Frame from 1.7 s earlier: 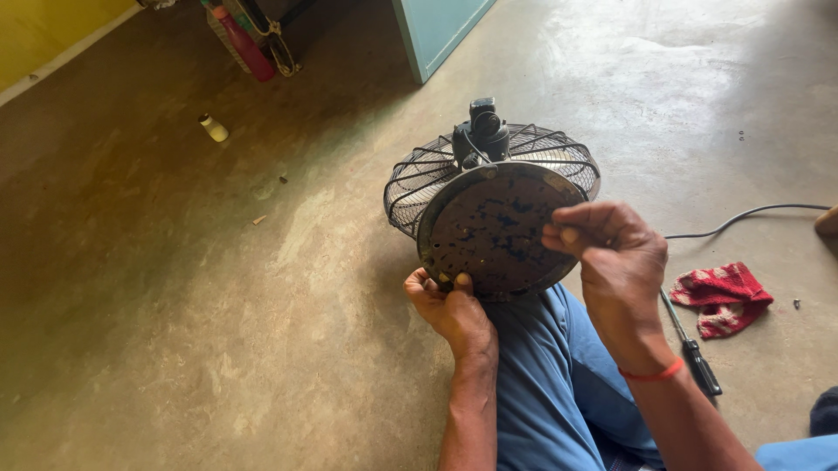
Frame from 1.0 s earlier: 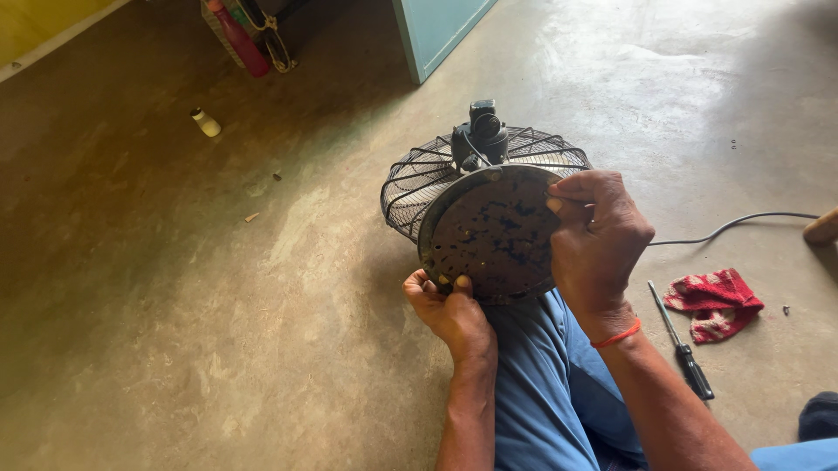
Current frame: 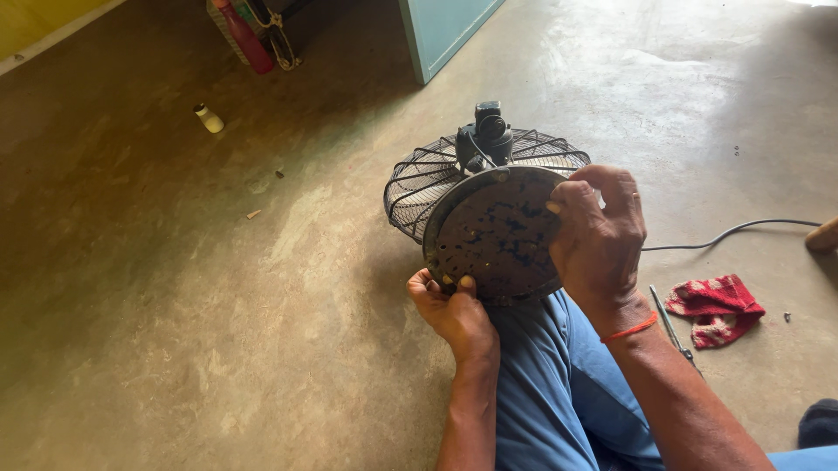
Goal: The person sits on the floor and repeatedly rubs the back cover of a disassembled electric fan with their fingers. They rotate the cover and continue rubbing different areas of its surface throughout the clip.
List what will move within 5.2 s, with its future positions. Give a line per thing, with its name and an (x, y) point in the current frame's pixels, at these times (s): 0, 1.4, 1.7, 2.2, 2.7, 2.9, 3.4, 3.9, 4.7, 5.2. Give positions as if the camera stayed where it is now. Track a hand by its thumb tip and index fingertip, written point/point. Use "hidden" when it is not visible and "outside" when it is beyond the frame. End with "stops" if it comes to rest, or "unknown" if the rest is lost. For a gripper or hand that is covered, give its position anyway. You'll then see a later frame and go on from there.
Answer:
right hand: (565, 200)/(561, 193) (557, 194)/(561, 191) (549, 196)/(560, 195) (576, 214)/(556, 195) (549, 193)/(566, 192) (548, 193)/(561, 192) (549, 204)/(559, 197) (556, 200)/(566, 196) (544, 193)/(562, 197) (553, 196)/(560, 197)

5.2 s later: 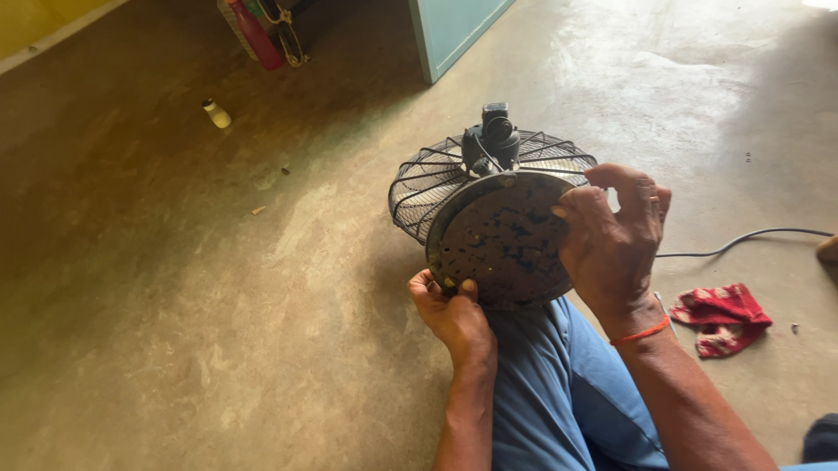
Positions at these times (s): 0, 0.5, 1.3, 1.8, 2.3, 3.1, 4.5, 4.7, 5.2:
right hand: (561, 201)/(568, 202) (557, 199)/(566, 203) (560, 199)/(564, 198) (565, 198)/(572, 196) (564, 211)/(582, 209) (767, 323)/(779, 312) (633, 282)/(624, 269) (539, 284)/(531, 271) (485, 254)/(487, 251)

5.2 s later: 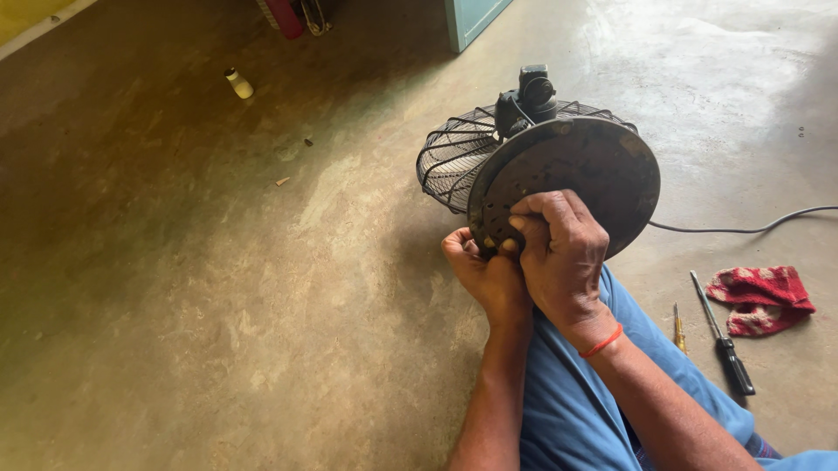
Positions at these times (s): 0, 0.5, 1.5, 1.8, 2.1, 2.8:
left hand: (511, 239)/(480, 229) (505, 236)/(474, 224) (498, 225)/(473, 225) (500, 223)/(474, 226) (503, 223)/(474, 225) (506, 232)/(471, 226)
right hand: (523, 214)/(526, 210) (520, 209)/(520, 205) (493, 199)/(491, 197) (496, 202)/(491, 199) (491, 204)/(492, 200) (489, 202)/(492, 198)

